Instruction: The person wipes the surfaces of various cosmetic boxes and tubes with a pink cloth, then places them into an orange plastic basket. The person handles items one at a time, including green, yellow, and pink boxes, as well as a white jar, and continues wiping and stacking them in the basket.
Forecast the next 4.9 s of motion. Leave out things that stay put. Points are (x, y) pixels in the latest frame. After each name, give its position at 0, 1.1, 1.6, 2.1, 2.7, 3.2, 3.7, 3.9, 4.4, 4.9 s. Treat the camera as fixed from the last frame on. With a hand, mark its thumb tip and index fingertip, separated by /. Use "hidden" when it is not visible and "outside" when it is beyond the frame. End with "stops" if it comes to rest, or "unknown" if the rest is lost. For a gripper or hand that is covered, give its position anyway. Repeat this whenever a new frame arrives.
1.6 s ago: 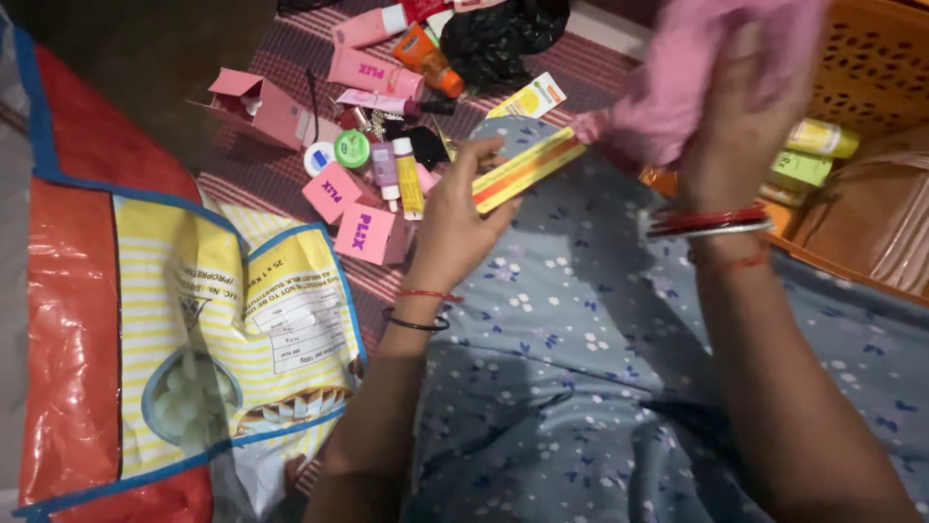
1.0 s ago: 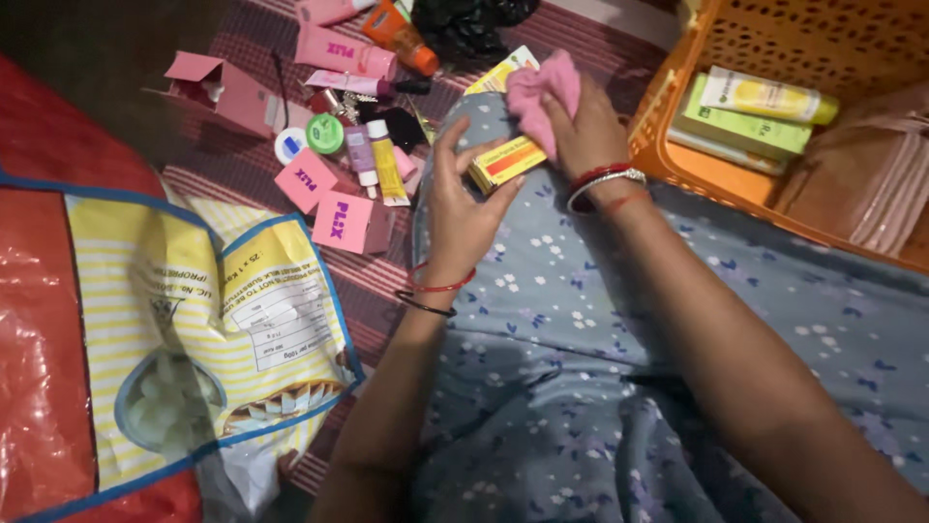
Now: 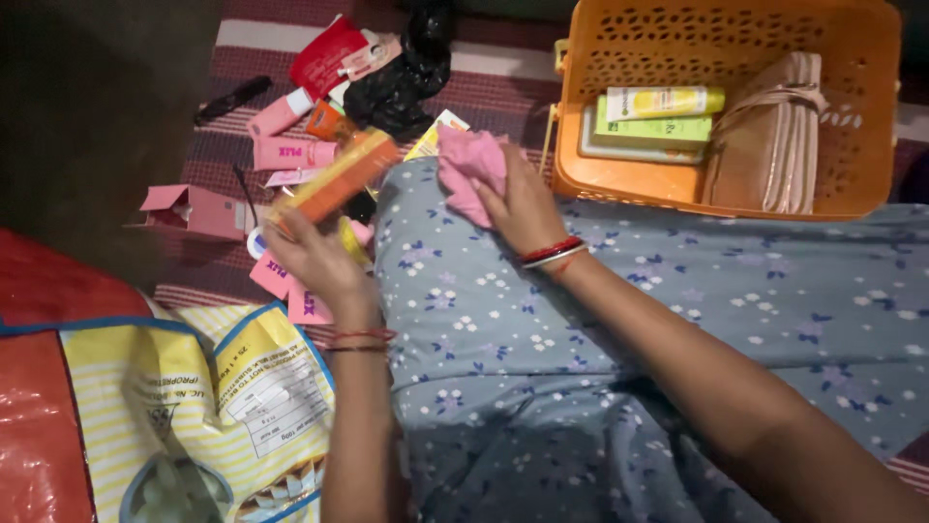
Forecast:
yellow box with red stripe: (334, 183) (660, 141) (670, 134) (670, 138) (664, 137) (671, 123) (670, 130) (687, 119) (668, 126) (668, 126)
pink cloth: (470, 171) (482, 119) stops
brown zip pouch: (766, 138) (807, 156) (826, 148) (798, 154) (791, 154) (780, 164) (782, 163) (781, 157) (771, 147) (771, 147)
left hand: (312, 202)/(309, 193) (636, 118)/(637, 94) (632, 102)/(628, 103) (648, 109)/(630, 108) (631, 113)/(627, 100) (635, 112)/(634, 94) (626, 118)/(622, 104) (656, 132)/(644, 100) (458, 117)/(428, 108) (384, 253)/(395, 250)
right hand: (472, 183)/(492, 135) (843, 46)/(840, 44) (864, 45)/(866, 33) (844, 43)/(845, 44) (832, 47)/(835, 47) (817, 52)/(822, 53) (797, 59)/(805, 66) (789, 63)/(796, 64) (691, 84)/(692, 72) (406, 230)/(402, 201)

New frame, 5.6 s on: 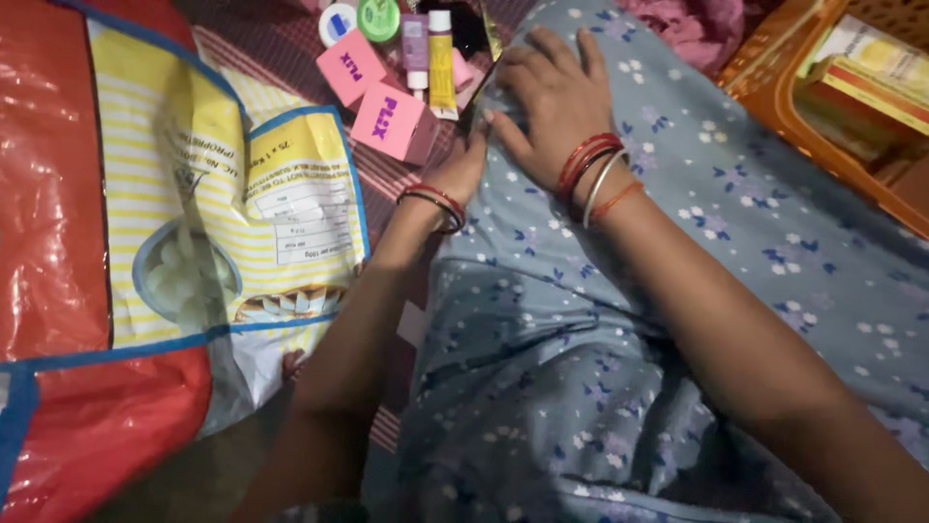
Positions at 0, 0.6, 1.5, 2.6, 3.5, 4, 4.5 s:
slim pink PLIX carton with fruit picture: (393, 123) (406, 125) (401, 112) (430, 96) (426, 101) (431, 50) (430, 70)
left hand: (479, 128)/(462, 142) (418, 126)/(371, 89) (430, 121)/(373, 84) (369, 57)/(383, 77) (379, 84)/(432, 81) (376, 91)/(439, 77) (380, 101)/(427, 84)
right hand: (492, 121)/(502, 76) (497, 124)/(505, 87) (449, 139)/(468, 100) (456, 162)/(478, 71) (452, 162)/(474, 64) (466, 136)/(470, 72) (491, 124)/(469, 119)

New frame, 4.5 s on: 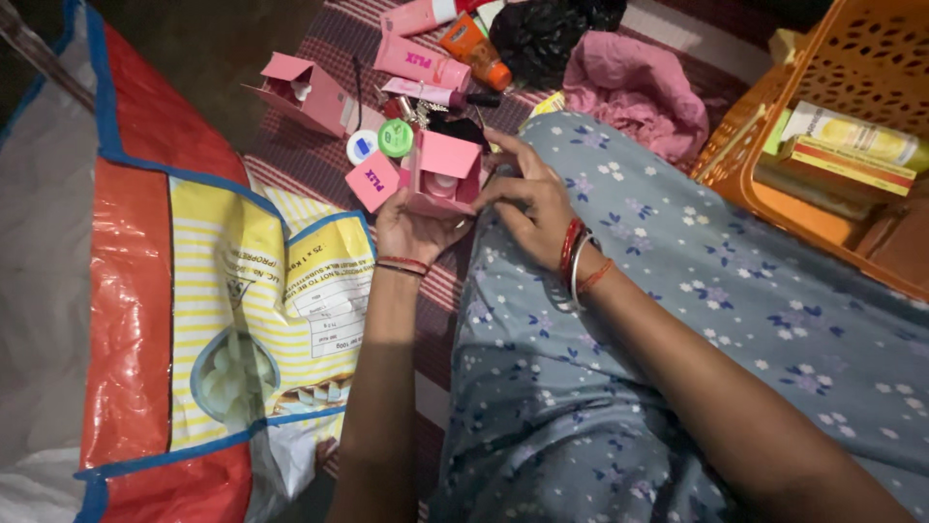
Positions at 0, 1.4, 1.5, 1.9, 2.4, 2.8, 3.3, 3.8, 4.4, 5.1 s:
slim pink PLIX carton with fruit picture: (443, 173) (416, 180) (386, 198) (370, 267) (440, 256) stops
pink PLIX cube box: (374, 180) (374, 180) (374, 180) (374, 180) (387, 174) (457, 145) (519, 125) (533, 130) (547, 122) (554, 123)
left hand: (401, 190)/(441, 170) (415, 183)/(350, 132) (399, 196)/(340, 154) (404, 236)/(361, 204) (413, 193)/(364, 160) (441, 154)/(410, 156) (517, 152)/(478, 86) (522, 155)/(490, 75) (479, 103)/(442, 64) (532, 152)/(513, 103)
right hand: (498, 207)/(479, 205) (484, 219)/(489, 182) (485, 219)/(490, 182) (483, 219)/(483, 184) (478, 222)/(482, 181) (448, 201)/(479, 113) (584, 90)/(509, 86) (566, 91)/(513, 90) (611, 67)/(518, 88) (601, 83)/(524, 93)

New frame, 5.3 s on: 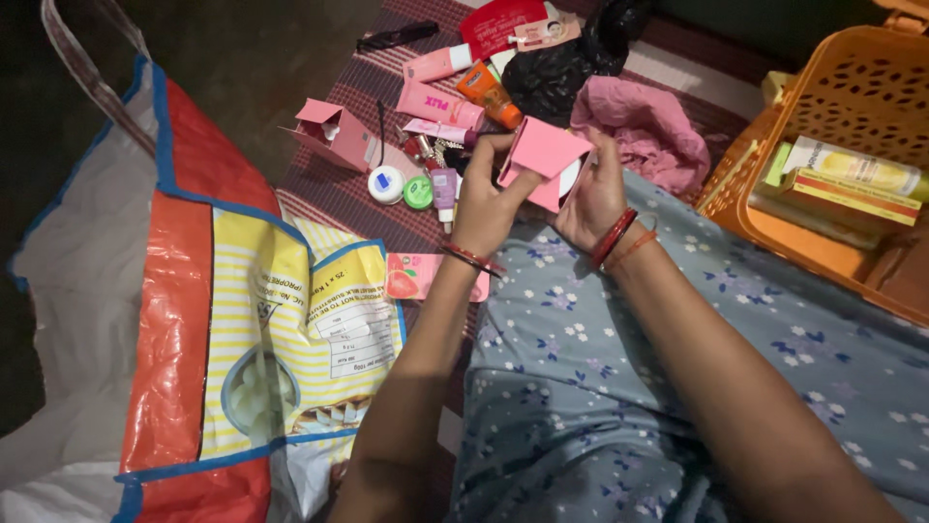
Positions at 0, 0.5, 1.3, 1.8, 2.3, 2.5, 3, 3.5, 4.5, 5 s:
pink PLIX cube box: (547, 164) (558, 165) (555, 160) (553, 163) (550, 174) (561, 179) (576, 187) (568, 168) (398, 219) (372, 224)
pink jar with white lid: (570, 177) (558, 177) (556, 154) (548, 165) (546, 175) (558, 181) (574, 189) (583, 185) (509, 189) (490, 189)
left hand: (541, 170)/(524, 136) (560, 159)/(556, 124) (561, 219)/(549, 121) (542, 189)/(520, 172) (554, 244)/(556, 109) (555, 243)/(550, 114) (571, 239)/(558, 129) (555, 171)/(579, 138) (431, 240)/(365, 194) (507, 213)/(474, 160)
right hand: (597, 128)/(527, 139) (585, 136)/(531, 133) (596, 130)/(529, 138) (594, 130)/(527, 141) (591, 132)/(525, 148) (591, 128)/(536, 142) (576, 140)/(547, 154) (598, 124)/(536, 138) (512, 168)/(512, 166) (536, 151)/(513, 172)

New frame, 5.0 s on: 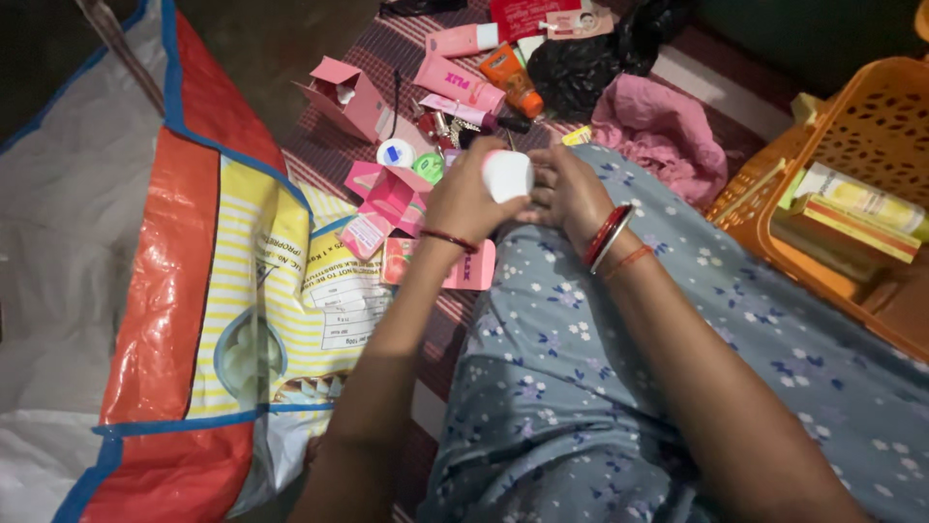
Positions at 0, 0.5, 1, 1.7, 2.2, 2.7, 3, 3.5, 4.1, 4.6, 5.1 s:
pink jar with white lid: (507, 176) (499, 133) (536, 135) stops
tall pink carton with open flaps: (350, 99) (350, 99) (350, 99) (415, 20) (563, 118) (549, 134) (615, 95) (613, 107) (580, 107) (348, 51) (346, 113)
pink dropper bottle with white cap: hidden hidden hidden hidden hidden hidden (450, 38) (481, 121) (505, 129) stops
left hand: (519, 203)/(493, 144) (513, 151)/(479, 117) (458, 106)/(443, 81) (409, 77)/(404, 68) (520, 135)/(523, 107) (513, 139)/(509, 131) (380, 43)/(387, 44) (482, 134)/(477, 126) (577, 176)/(541, 84) (381, 83)/(316, 70) (375, 136)/(294, 139)
right hand: (556, 143)/(528, 162) (580, 124)/(539, 148) (585, 123)/(542, 149) (579, 123)/(536, 144) (643, 98)/(550, 110) (629, 103)/(546, 105) (687, 110)/(600, 90) (691, 122)/(586, 108) (663, 118)/(573, 98) (614, 122)/(553, 137) (617, 117)/(548, 137)

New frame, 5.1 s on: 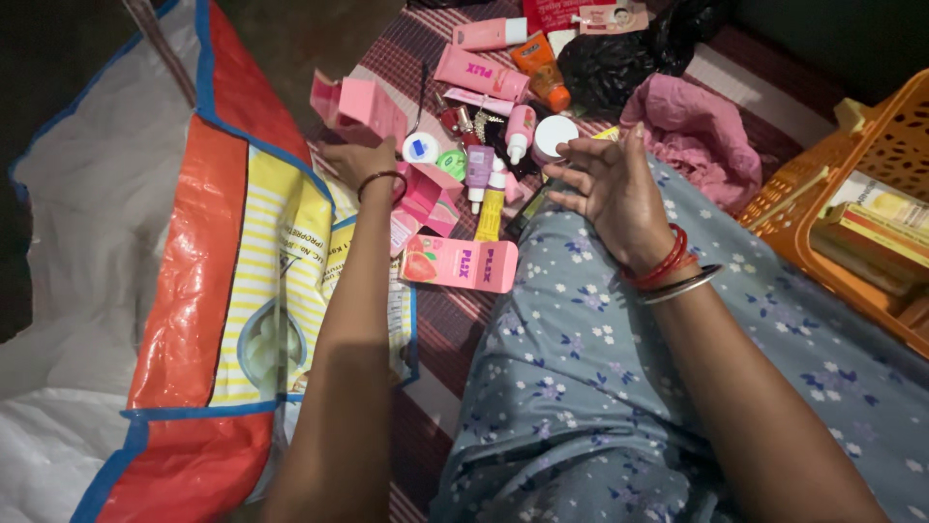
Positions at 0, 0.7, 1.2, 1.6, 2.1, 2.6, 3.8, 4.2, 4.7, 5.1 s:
pink dropper bottle with white cap: (509, 185) hidden hidden hidden (508, 181) (532, 181) stops
left hand: (390, 136)/(310, 136) (552, 187)/(548, 168) (537, 195)/(541, 176) (539, 191)/(543, 177) (534, 198)/(527, 199) (514, 153)/(503, 158) (494, 139)/(483, 140) (517, 129)/(507, 131) (692, 112)/(677, 79) (653, 137)/(664, 67)
right hand: (642, 129)/(569, 145) (681, 156)/(613, 173) (681, 154)/(612, 170) (682, 155)/(611, 171) (678, 154)/(609, 171) (684, 153)/(617, 168) (680, 151)/(617, 167) (682, 153)/(618, 167) (715, 166)/(672, 180) (705, 174)/(694, 196)

